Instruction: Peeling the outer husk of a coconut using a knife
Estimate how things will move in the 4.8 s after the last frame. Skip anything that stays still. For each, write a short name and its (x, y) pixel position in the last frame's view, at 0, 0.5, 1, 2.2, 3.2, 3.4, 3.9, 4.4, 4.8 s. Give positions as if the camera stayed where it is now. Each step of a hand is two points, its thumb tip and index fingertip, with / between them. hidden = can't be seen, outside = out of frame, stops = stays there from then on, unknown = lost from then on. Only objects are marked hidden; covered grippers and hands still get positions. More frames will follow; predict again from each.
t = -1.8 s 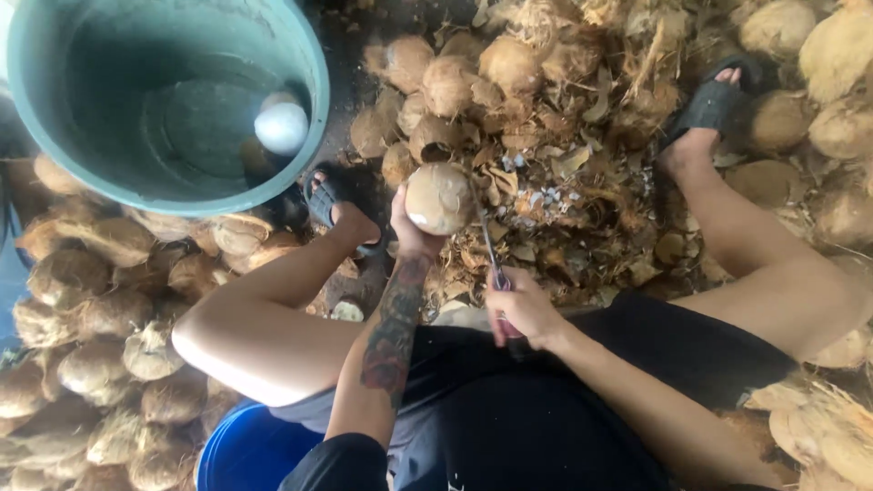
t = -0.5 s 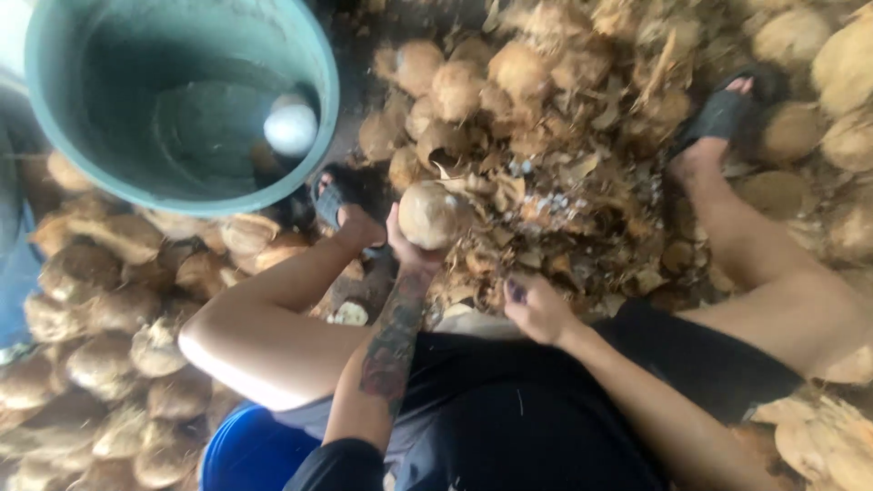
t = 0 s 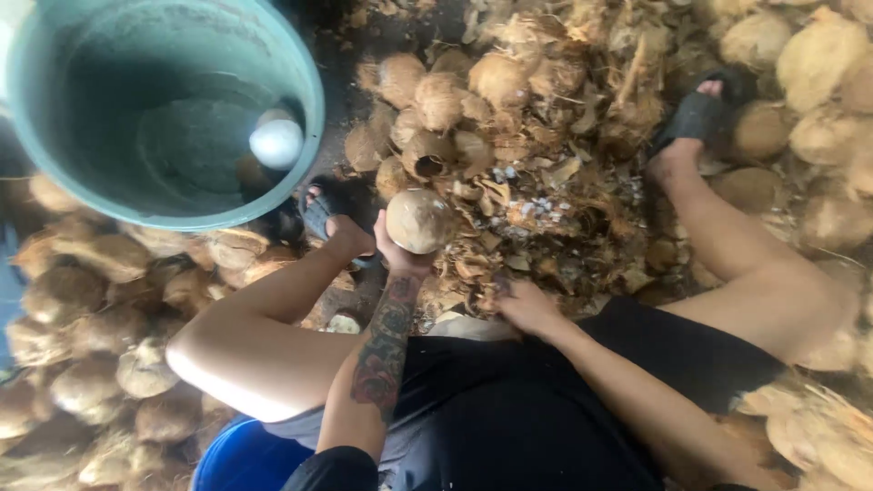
shelled brown coconut with white patches: (417, 221) (424, 224) (419, 217) (437, 221) (426, 221) (408, 217) (430, 214) (443, 232) (442, 223)
curved machete knife: (496, 277) (606, 328) (529, 223) (492, 244) (486, 279) (522, 240) (498, 277) (455, 269) (492, 241)
left hand: (381, 213)/(409, 201) (393, 203)/(417, 204) (374, 199)/(406, 177) (406, 202)/(426, 192) (388, 204)/(412, 196) (366, 201)/(405, 183) (398, 211)/(415, 187) (421, 201)/(440, 203) (407, 198)/(432, 194)
right hand: (490, 314)/(505, 315) (494, 314)/(497, 310) (512, 291)/(512, 298) (490, 309)/(499, 326) (488, 311)/(498, 315) (511, 298)/(517, 320) (488, 307)/(495, 314) (495, 314)/(504, 304) (493, 299)/(504, 293)

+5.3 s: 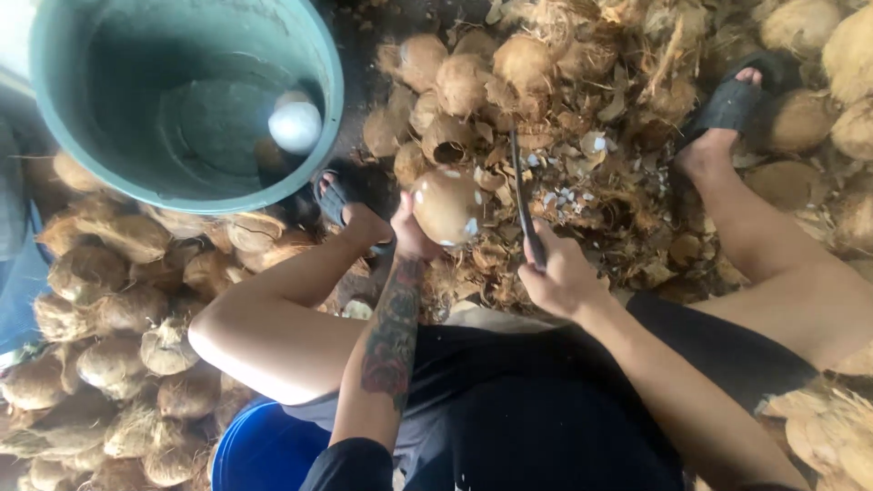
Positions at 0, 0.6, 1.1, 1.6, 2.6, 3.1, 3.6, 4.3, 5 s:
shelled brown coconut with white patches: (447, 207) (453, 218) (461, 218) (455, 220) (455, 223) (451, 222) (456, 229) (455, 214) (462, 227)
curved machete knife: (524, 207) (489, 246) (484, 241) (521, 234) (504, 252) (508, 246) (501, 248) (532, 209) (536, 172)
left hand: (408, 191)/(436, 173) (449, 187)/(446, 185) (449, 190)/(450, 186) (447, 191)/(453, 185) (426, 201)/(453, 194) (420, 202)/(447, 190) (433, 196)/(457, 198) (428, 180)/(456, 173) (445, 201)/(457, 203)
right hand: (519, 274)/(521, 266) (510, 291)/(520, 281) (517, 282)/(521, 278) (524, 281)/(531, 280) (506, 283)/(501, 268) (512, 281)/(510, 282) (503, 289)/(516, 283) (532, 251)/(547, 220) (529, 204)/(545, 196)

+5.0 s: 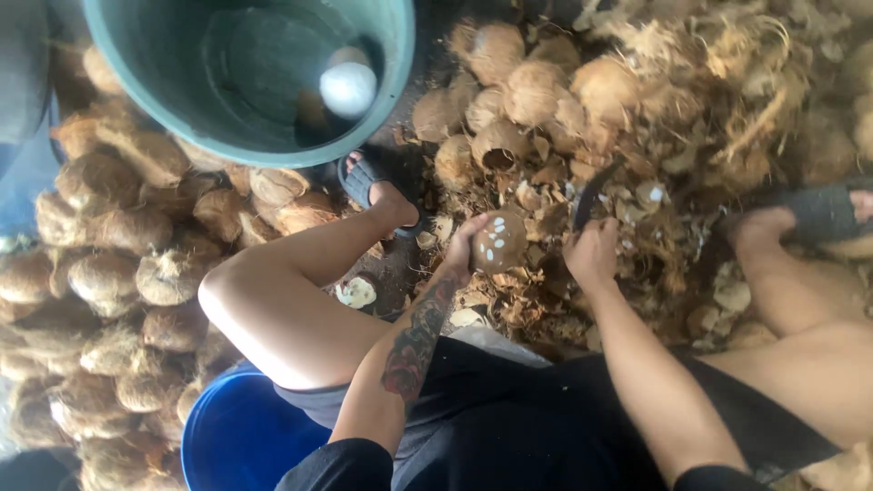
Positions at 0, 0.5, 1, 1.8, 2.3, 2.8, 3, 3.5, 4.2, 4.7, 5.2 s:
shelled brown coconut with white patches: (496, 241) (443, 119) (353, 20) (343, 18) stops
curved machete knife: (587, 205) hidden hidden hidden (582, 231) (587, 228) (590, 223) (597, 225) (594, 224) (642, 260) (714, 381)
fibrous brown coconut: (457, 161) (457, 161) (457, 161) (457, 161) (457, 161) (457, 161) (461, 159) (459, 161) (505, 190) (519, 272) (496, 249)
left hand: (487, 212)/(497, 214) (407, 105)/(437, 110) (271, 118)/(249, 108) (289, 146)/(276, 132) (354, 141)/(352, 122) (455, 193)/(446, 187) (471, 181)/(443, 163) (478, 187)/(444, 160) (494, 189)/(485, 152) (495, 212)/(514, 216) (476, 207)/(493, 204)
right hand: (568, 234)/(586, 230) (416, 147)/(466, 90) (352, 58)/outside (390, 70)/(393, 60) (573, 178)/(570, 181) (565, 289)/(594, 275) (567, 273)/(595, 272) (586, 277)/(593, 275) (533, 227)/(541, 231) (584, 244)/(592, 240) (563, 331)/(563, 325)

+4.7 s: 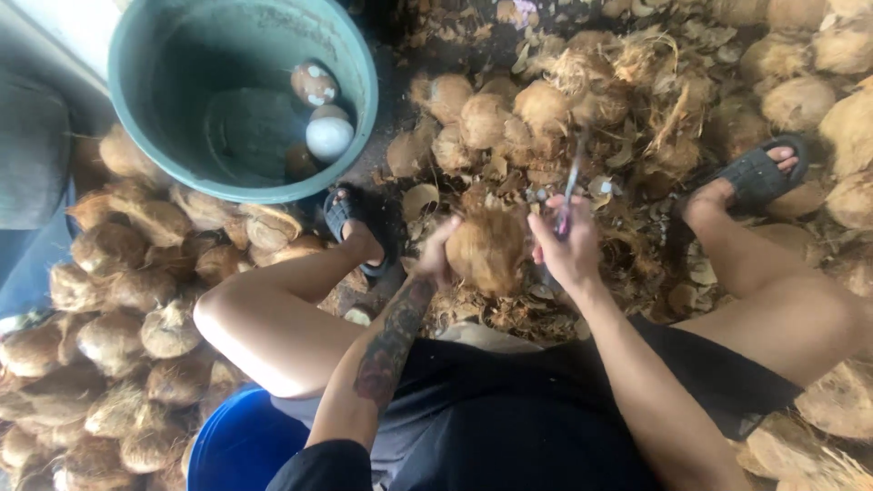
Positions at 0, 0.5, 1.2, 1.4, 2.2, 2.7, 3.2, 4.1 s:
curved machete knife: (567, 198) (627, 263) (512, 254) (512, 230) (544, 210) (548, 194) (559, 157) (559, 157)
fibrous brown coconut: (486, 251) (462, 234) (464, 238) (467, 238) (463, 225) (483, 231) (470, 228) (490, 217)
tuft of coconut husk fibre: hidden hidden hidden hidden hidden (521, 203) (666, 145) hidden
left hand: (458, 207)/(479, 214) (441, 204)/(460, 206) (443, 206)/(464, 211) (449, 204)/(469, 218) (430, 204)/(455, 198) (452, 202)/(482, 195) (431, 208)/(470, 205) (455, 203)/(478, 185)
right hand: (534, 214)/(542, 212) (527, 288)/(526, 281) (525, 298)/(544, 308) (523, 295)/(528, 302) (544, 256)/(557, 246) (516, 219)/(520, 207) (641, 161)/(647, 165) (533, 215)/(539, 218)

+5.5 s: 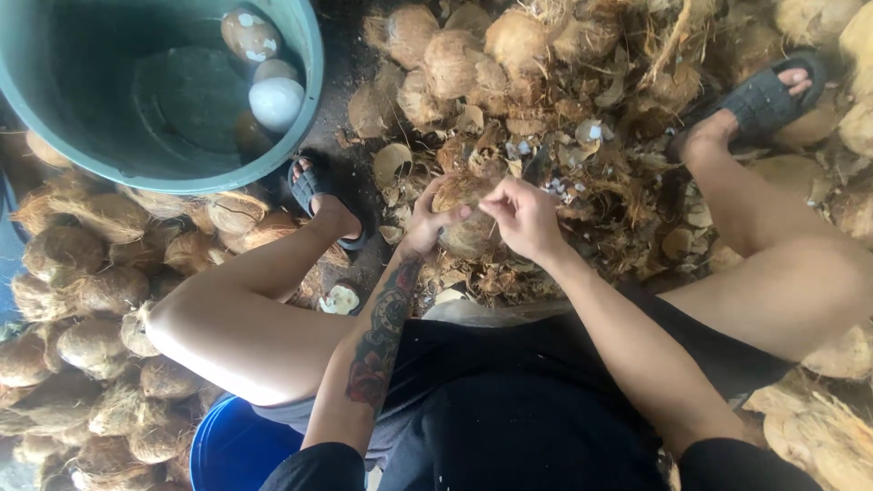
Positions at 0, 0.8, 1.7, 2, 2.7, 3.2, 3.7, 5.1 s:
curved machete knife: (526, 178) (526, 178) (526, 178) (526, 178) (526, 178) (526, 178) (526, 178) (526, 199)
fibrous brown coconut: (468, 217) (475, 222) (488, 232) (486, 233) (460, 209) (451, 196) (465, 207) (432, 207)
left hand: (466, 204)/(454, 167) (449, 199)/(471, 181) (499, 261)/(491, 193) (499, 266)/(485, 185) (428, 191)/(466, 174) (406, 183)/(450, 166) (449, 171)/(461, 180) (397, 169)/(423, 165)
right hand: (481, 201)/(486, 202) (504, 188)/(509, 196) (520, 203)/(527, 198) (493, 198)/(502, 199) (553, 187)/(561, 173) (559, 142)/(557, 143) (459, 224)/(457, 215) (553, 243)/(559, 236)

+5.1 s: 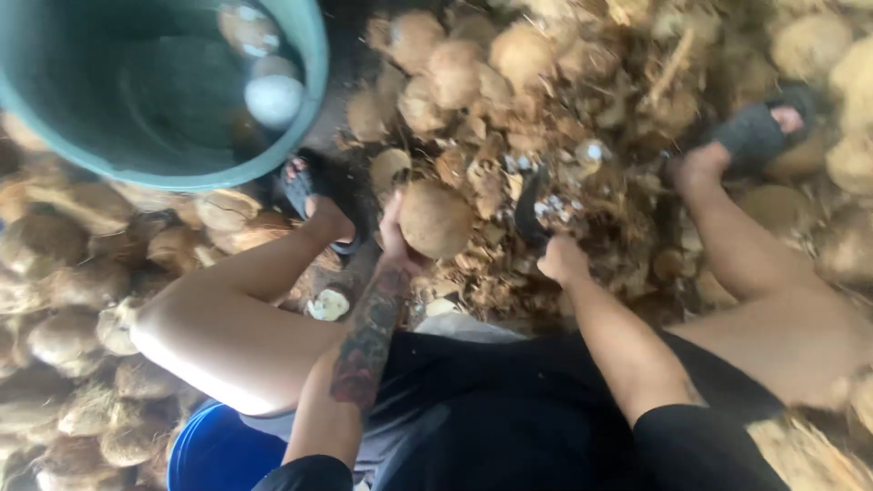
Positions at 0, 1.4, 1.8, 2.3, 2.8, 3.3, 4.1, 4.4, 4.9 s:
curved machete knife: (529, 214) (542, 291) (512, 251) (479, 256) (625, 346) (570, 244) (497, 281) (509, 229) (517, 243)
fibrous brown coconut: (435, 218) (435, 216) (433, 207) (436, 215) (434, 205) (430, 201) (429, 213) (428, 202) (422, 212)
left hand: (402, 180)/(428, 175) (408, 194)/(430, 194) (397, 184)/(426, 176) (412, 188)/(436, 186) (398, 186)/(428, 178) (389, 174)/(425, 167) (392, 185)/(424, 182) (378, 176)/(421, 169) (378, 176)/(418, 169)
right hand: (550, 255)/(556, 248) (485, 345)/(494, 361) (506, 312)/(512, 326) (492, 319)/(506, 323) (484, 343)/(490, 332) (509, 314)/(512, 344) (485, 319)/(495, 321) (500, 304)/(512, 333) (511, 307)/(518, 322)

